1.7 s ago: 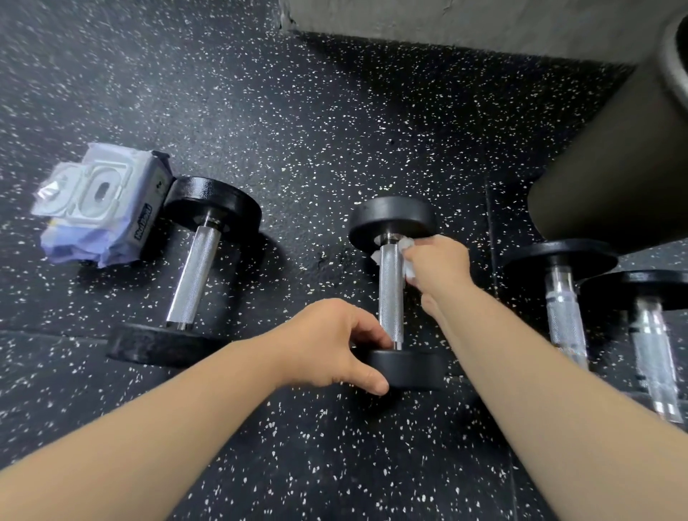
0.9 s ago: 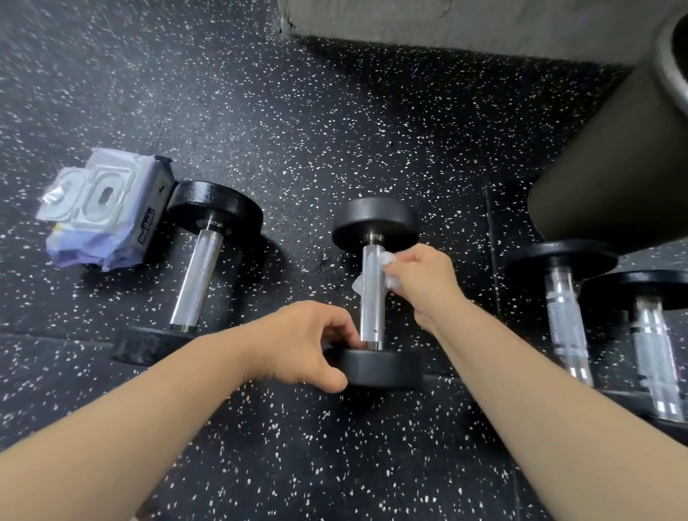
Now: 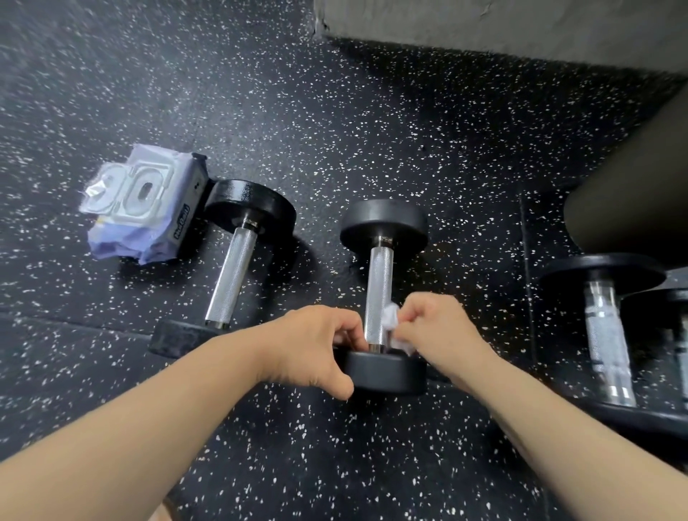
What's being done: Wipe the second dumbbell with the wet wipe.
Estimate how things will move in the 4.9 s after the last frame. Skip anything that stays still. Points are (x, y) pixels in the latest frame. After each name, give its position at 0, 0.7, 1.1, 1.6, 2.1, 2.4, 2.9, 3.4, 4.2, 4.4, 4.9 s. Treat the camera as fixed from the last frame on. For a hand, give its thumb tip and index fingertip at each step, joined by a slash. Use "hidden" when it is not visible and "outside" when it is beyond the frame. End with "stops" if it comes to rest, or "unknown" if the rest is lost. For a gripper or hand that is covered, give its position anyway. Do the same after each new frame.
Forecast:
black dumbbell with chrome handle: (380, 295) (373, 296) (370, 296) (347, 291) (332, 291) (330, 292) (333, 297) (387, 310) (392, 302) stops
white wet wipe: (394, 325) (389, 271) (385, 320) (359, 268) (351, 323) (370, 295) (413, 285) (454, 253) (459, 243) (459, 244) (462, 254)
left hand: (349, 391)/(366, 358) (362, 413)/(378, 345) (347, 365)/(374, 321) (330, 335)/(354, 303) (328, 302)/(335, 303) (347, 269)/(344, 271) (360, 260)/(354, 268) (413, 260)/(410, 269) (416, 260)/(406, 269) (411, 262)/(399, 273) (413, 268)/(403, 276)
right hand: (396, 336)/(400, 333) (381, 277)/(366, 269) (382, 332)/(369, 326) (361, 270)/(349, 263) (345, 325)/(331, 327) (374, 297)/(361, 289) (428, 279)/(419, 280) (457, 240)/(445, 235) (481, 212)/(469, 219) (454, 210)/(421, 207) (483, 223)/(450, 216)

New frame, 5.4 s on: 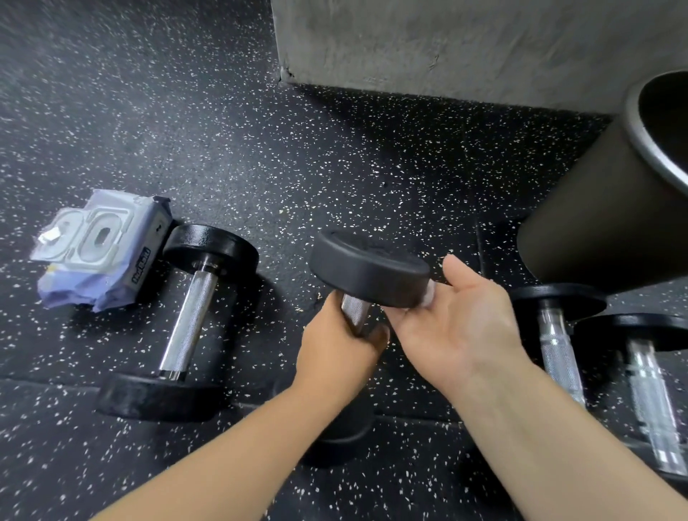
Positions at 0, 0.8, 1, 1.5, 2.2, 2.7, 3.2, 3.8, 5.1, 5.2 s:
black dumbbell with chrome handle: (346, 344) (337, 341) (342, 342) (356, 375) (359, 374) (356, 376) (358, 374) (345, 369) stops
white wet wipe: (428, 294) (408, 292) (405, 290) (424, 311) hidden hidden (436, 310) (420, 312) (427, 297) (428, 299)
left hand: (386, 320)/(366, 306) (371, 329)/(354, 327) (380, 324)/(359, 316) (402, 353)/(374, 354) (392, 361)/(372, 344) (393, 352)/(374, 357) (394, 357)/(378, 356) (382, 346)/(358, 353) (378, 351)/(362, 353) (377, 351)/(360, 352)
right hand: (437, 259)/(384, 260) (442, 244)/(374, 256) (432, 241)/(371, 250) (453, 253)/(382, 269) (456, 255)/(385, 277) (456, 254)/(376, 270) (477, 257)/(392, 272) (461, 250)/(380, 270) (417, 293)/(403, 332) (415, 289)/(406, 335)

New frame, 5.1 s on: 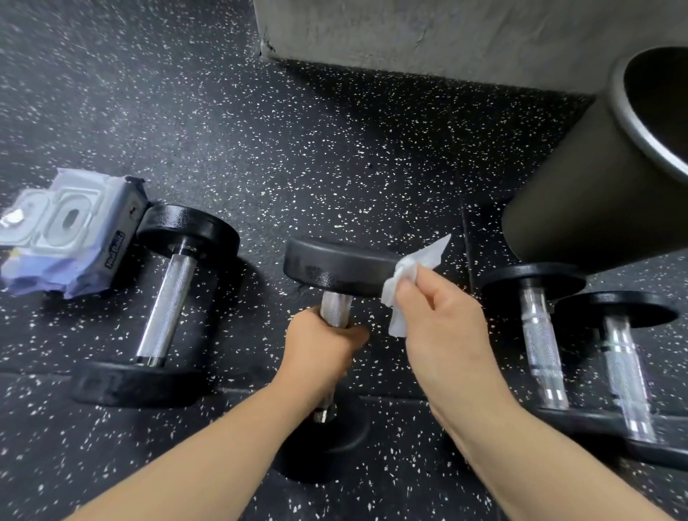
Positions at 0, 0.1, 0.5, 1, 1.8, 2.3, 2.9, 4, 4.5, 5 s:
black dumbbell with chrome handle: (331, 354) (331, 355) (339, 361) (335, 351) (332, 350) (345, 349) (358, 348) (371, 368) (366, 375) (362, 379)
white wet wipe: (410, 276) (410, 278) (409, 255) (414, 264) (417, 266) (344, 242) (344, 247) (363, 295) (364, 274) (371, 275)
left hand: (361, 332)/(346, 335) (361, 333)/(344, 334) (369, 346)/(345, 343) (363, 331)/(342, 331) (361, 332)/(341, 332) (379, 326)/(375, 328) (382, 339)/(358, 337) (399, 366)/(382, 365) (391, 376)/(375, 377) (389, 384)/(363, 390)
right hand: (400, 272)/(385, 312) (398, 269)/(388, 315) (403, 254)/(395, 251) (407, 265)/(400, 257) (412, 270)/(397, 265) (364, 275)/(346, 266) (358, 257)/(347, 257) (352, 295)/(350, 308) (353, 261)/(394, 275) (379, 271)/(385, 278)

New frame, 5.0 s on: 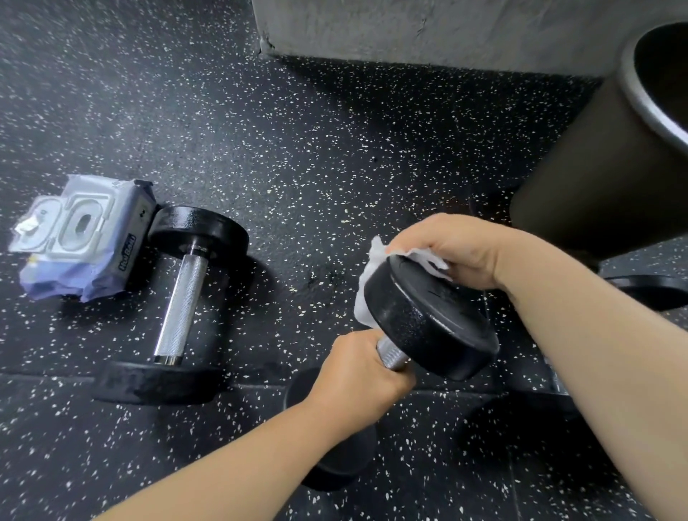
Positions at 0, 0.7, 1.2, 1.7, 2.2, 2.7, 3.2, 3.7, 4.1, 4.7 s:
black dumbbell with chrome handle: (376, 372) (353, 358) (350, 352) (353, 350) (353, 357) (326, 351) (317, 353) (315, 349) (318, 354) (318, 359)
white wet wipe: (382, 269) (443, 284) (426, 273) (429, 266) (411, 249) (380, 240) (386, 253) (440, 235) (390, 262) (365, 278)
left hand: (403, 376)/(378, 382) (377, 340)/(355, 345) (379, 330)/(361, 336) (378, 325)/(360, 334) (378, 339)/(360, 339) (359, 316)/(342, 323) (340, 322)/(321, 333) (339, 324)/(317, 330) (348, 334)/(327, 348) (355, 339)/(328, 341)
right hand: (390, 264)/(396, 270) (430, 293)/(414, 294) (412, 289)/(417, 302) (421, 259)/(399, 255) (413, 254)/(387, 250) (390, 245)/(350, 242) (383, 266)/(351, 260) (452, 230)/(446, 216) (394, 258)/(371, 263) (357, 291)/(346, 293)

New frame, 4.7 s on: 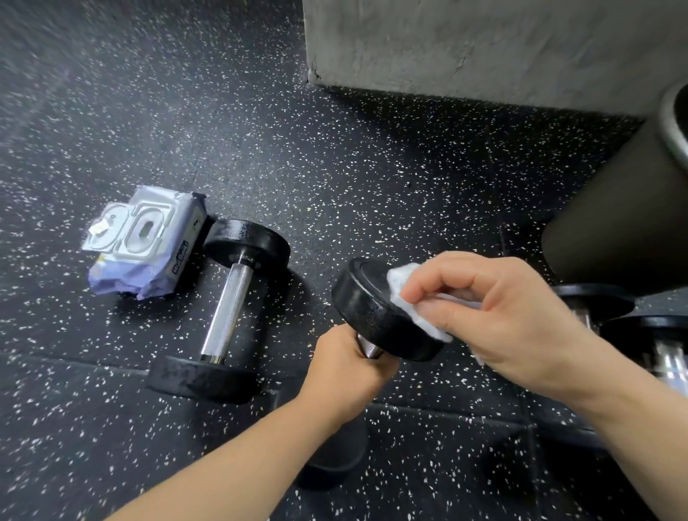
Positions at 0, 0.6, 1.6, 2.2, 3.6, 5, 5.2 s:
black dumbbell with chrome handle: (354, 371) (352, 367) (351, 369) (357, 369) (368, 364) (378, 370) (391, 360)
white wet wipe: (414, 298) (442, 300) (421, 308) (457, 325) (488, 343) (523, 353) (535, 342)
left hand: (390, 355)/(364, 354) (389, 351)/(363, 363) (387, 355)/(359, 358) (392, 357)/(355, 357) (390, 341)/(378, 346) (370, 358)/(371, 363) (386, 359)/(385, 360)
right hand: (405, 309)/(397, 309) (439, 303)/(428, 302) (396, 293)/(385, 293) (453, 314)/(437, 311) (485, 334)/(473, 327) (508, 341)/(498, 332) (523, 328)/(513, 322)

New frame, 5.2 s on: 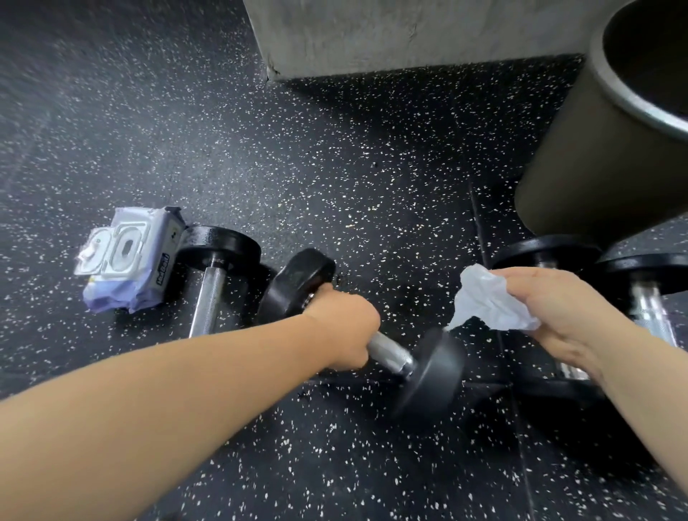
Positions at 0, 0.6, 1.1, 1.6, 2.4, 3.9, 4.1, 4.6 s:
black dumbbell with chrome handle: (361, 337) (332, 336) (322, 344) (324, 347) (333, 353) (312, 328) (321, 342) (328, 338)
white wet wipe: (489, 301) (455, 301) (351, 299) (343, 294) (366, 313) (338, 288) (361, 283) (343, 289)
left hand: (356, 337)/(356, 338) (354, 325)/(347, 338) (342, 321)/(333, 322) (344, 315)/(336, 319) (362, 331)/(341, 319) (348, 303)/(335, 307) (358, 317)/(341, 333) (356, 321)/(339, 331)
right hand: (475, 289)/(469, 284) (444, 294)/(436, 297) (355, 292)/(342, 292) (364, 239)/(334, 253) (403, 246)/(359, 267) (374, 219)/(320, 236) (373, 212)/(316, 241) (380, 213)/(322, 242)

